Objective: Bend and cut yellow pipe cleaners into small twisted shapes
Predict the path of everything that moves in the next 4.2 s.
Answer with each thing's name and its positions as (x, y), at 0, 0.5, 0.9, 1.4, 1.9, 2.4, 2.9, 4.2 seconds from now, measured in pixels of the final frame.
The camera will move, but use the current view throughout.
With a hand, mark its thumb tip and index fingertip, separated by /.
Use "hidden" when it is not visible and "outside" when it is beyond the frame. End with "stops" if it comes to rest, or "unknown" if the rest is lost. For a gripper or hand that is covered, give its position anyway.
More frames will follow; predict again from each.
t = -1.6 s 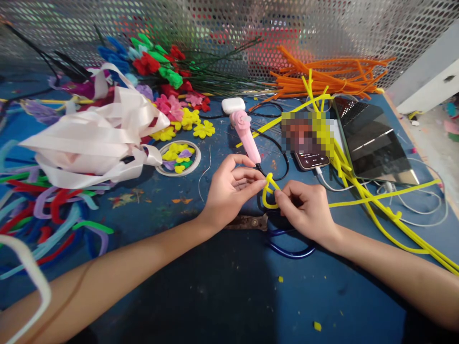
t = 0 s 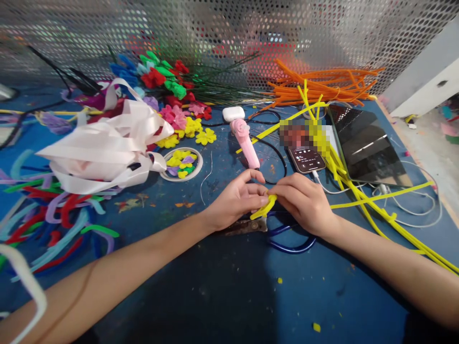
short bent yellow pipe cleaner: (265, 207) (265, 212) (265, 262) (281, 334) outside outside (281, 335) (232, 191)
blue-handled scissors: (268, 227) (268, 227) (262, 213) (253, 194) (248, 203) stops
left hand: (272, 200)/(262, 183) (274, 206)/(263, 190) (276, 247)/(263, 220) (287, 338)/(291, 330) (286, 342)/(286, 343) (286, 343)/(289, 340) (287, 336)/(292, 325) (236, 187)/(238, 179)
right hand: (277, 198)/(267, 192) (279, 200)/(268, 198) (274, 256)/(272, 228) (263, 216)/(262, 198) (213, 240)/(215, 236) (207, 239)/(217, 236) (188, 160)/(189, 164) (246, 182)/(246, 184)

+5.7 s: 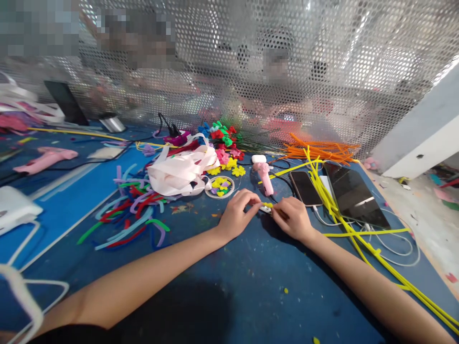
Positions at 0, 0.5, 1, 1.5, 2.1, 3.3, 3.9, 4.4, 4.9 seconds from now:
short bent yellow pipe cleaner: (267, 205) (262, 205) (262, 206) (264, 209) (263, 210) (264, 210) (265, 208) (270, 215) (271, 213)
left hand: (261, 204)/(260, 205) (263, 212)/(262, 216) (261, 212)/(259, 215) (260, 212)/(258, 217) (262, 209)/(257, 220) (265, 208)/(258, 215) (266, 208)/(262, 210) (272, 215)/(269, 218) (268, 208)/(267, 209)
right hand: (273, 210)/(272, 214) (267, 215)/(265, 217) (266, 214)/(263, 215) (265, 213)/(265, 216) (265, 212)/(264, 214) (266, 214)/(265, 216) (266, 213)/(268, 215) (273, 223)/(271, 228) (276, 222)/(276, 212)

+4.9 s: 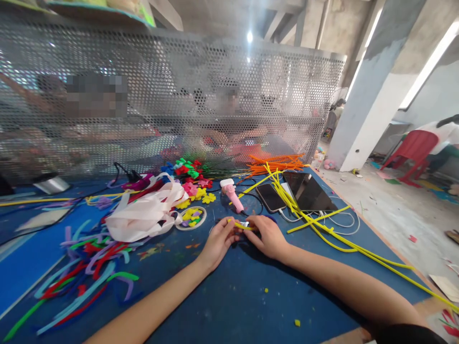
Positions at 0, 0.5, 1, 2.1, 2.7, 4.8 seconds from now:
short bent yellow pipe cleaner: (240, 226) (240, 226) (243, 228) (250, 228) (244, 229) (258, 213)
left hand: (236, 221)/(237, 223) (240, 225)/(241, 224) (243, 227)/(244, 226) (246, 232)/(252, 228) (244, 230)/(244, 236) (253, 221)/(250, 217)
right hand: (246, 232)/(245, 223) (246, 233)/(246, 234) (244, 238)/(248, 241) (247, 229)/(248, 230) (248, 229)/(247, 232) (264, 246)/(265, 241)

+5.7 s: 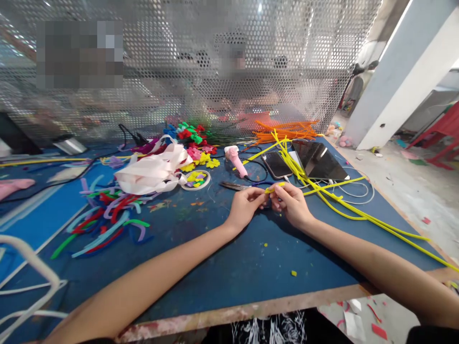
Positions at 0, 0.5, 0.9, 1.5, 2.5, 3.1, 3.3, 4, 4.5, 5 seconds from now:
short bent yellow pipe cleaner: (270, 191) (266, 193) (266, 192) (267, 193) (269, 190) (272, 191) (268, 193) (265, 193) (265, 195) (268, 201)
left hand: (269, 194)/(269, 195) (266, 193)/(266, 194) (266, 194)/(267, 194) (267, 195)/(269, 195) (268, 194)/(268, 195) (268, 195)/(268, 196) (266, 193)/(268, 194) (265, 195)/(273, 192) (265, 194)/(270, 196) (262, 202)/(268, 199)
right hand: (275, 188)/(271, 195) (265, 198)/(269, 205) (266, 195)/(270, 204) (269, 194)/(271, 201) (275, 188)/(272, 190) (275, 194)/(268, 184) (273, 196)/(268, 194) (271, 197)/(266, 200) (267, 197)/(267, 198) (271, 199)/(277, 204)

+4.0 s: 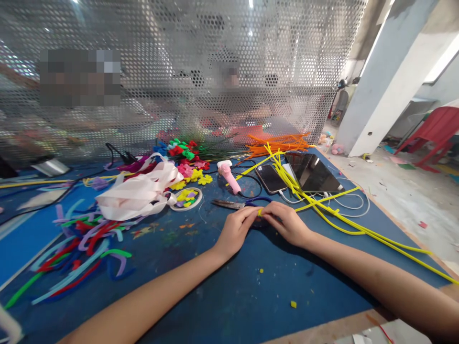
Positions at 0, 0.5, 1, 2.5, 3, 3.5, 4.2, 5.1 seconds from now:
short bent yellow pipe cleaner: (260, 212) (259, 214) (263, 220) hidden (264, 228) (260, 216) (260, 223) (263, 219)
left hand: (259, 215)/(267, 210) (259, 214)/(265, 215) (256, 222)/(262, 218) (259, 227)/(251, 231) (266, 223)/(254, 235) (260, 216)/(261, 218) (262, 220)/(265, 224) (260, 222)/(260, 220)
right hand: (265, 216)/(260, 219) (261, 216)/(262, 217) (265, 218)/(272, 223) (263, 229)/(271, 230) (268, 234)/(274, 239) (260, 223)/(261, 229) (261, 219)/(263, 219) (259, 220)/(261, 223)

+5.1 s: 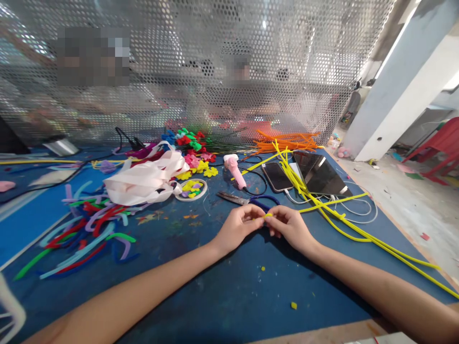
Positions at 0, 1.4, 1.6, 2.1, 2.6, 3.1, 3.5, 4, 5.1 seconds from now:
short bent yellow pipe cleaner: (268, 217) (231, 228) (230, 221) (228, 218) (228, 220) (234, 224) (233, 223) (232, 223) (234, 220)
left hand: (266, 220)/(265, 218) (234, 226)/(230, 225) (232, 220)/(227, 221) (229, 215)/(224, 214) (231, 216)/(228, 220) (232, 223)/(232, 224) (232, 221)/(218, 217) (233, 220)/(219, 219) (221, 234)/(229, 236)
right hand: (265, 217)/(266, 221) (232, 219)/(235, 230) (229, 226)/(233, 232) (233, 227)/(235, 229) (239, 230)/(237, 230) (239, 221)/(239, 228) (239, 219)/(237, 226) (236, 228)/(240, 237) (234, 218)/(240, 232)

